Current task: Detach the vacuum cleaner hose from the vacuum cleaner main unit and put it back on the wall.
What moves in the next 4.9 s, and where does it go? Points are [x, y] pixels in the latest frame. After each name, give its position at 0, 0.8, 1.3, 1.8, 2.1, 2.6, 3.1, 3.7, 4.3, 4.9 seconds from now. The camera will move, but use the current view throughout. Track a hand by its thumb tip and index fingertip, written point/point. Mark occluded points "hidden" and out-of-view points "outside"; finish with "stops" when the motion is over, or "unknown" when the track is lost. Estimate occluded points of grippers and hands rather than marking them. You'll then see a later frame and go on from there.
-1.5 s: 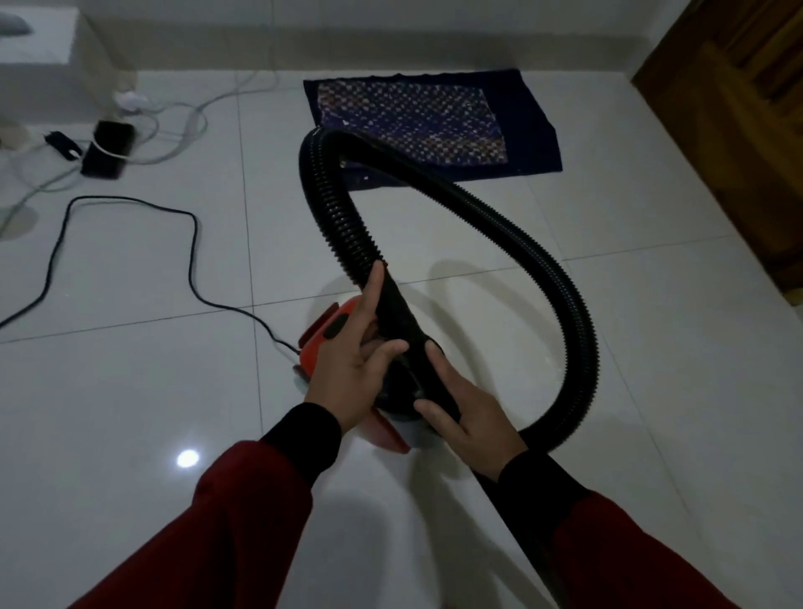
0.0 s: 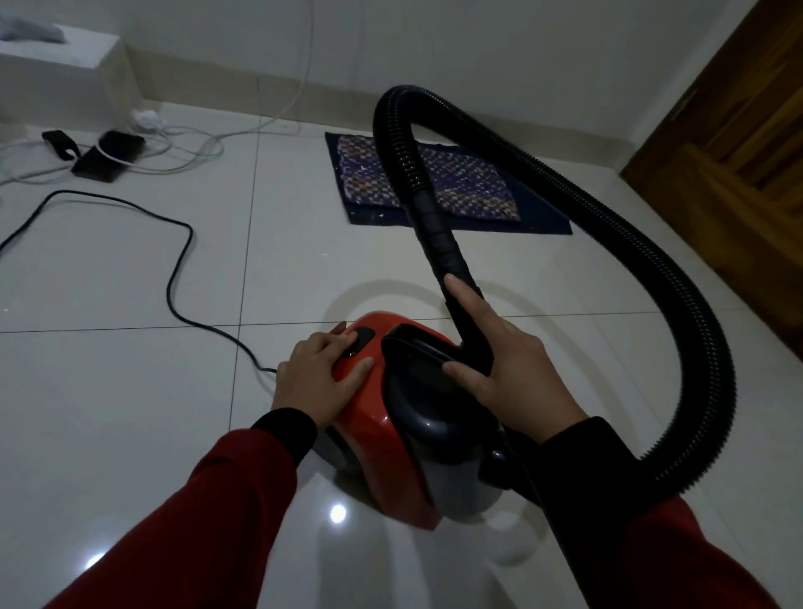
red and black vacuum cleaner unit: [404, 408] [404, 406] [523, 216] outside [410, 7] [404, 82] [400, 94] outside stops
black vacuum hose with wand: [437, 239] [446, 235] outside outside outside [371, 18] [380, 47] outside outside outside
left hand: [369, 356]/[354, 332] [407, 330]/[407, 330] [485, 121]/[453, 162] outside outside/[385, 12] [392, 72]/[380, 88] [394, 86]/[379, 105] outside outside outside
right hand: [442, 366]/[448, 276] [453, 376]/[467, 264] [578, 137]/outside outside outside [420, 77]/[398, 10] [419, 96]/[402, 41] [472, 15]/outside outside outside

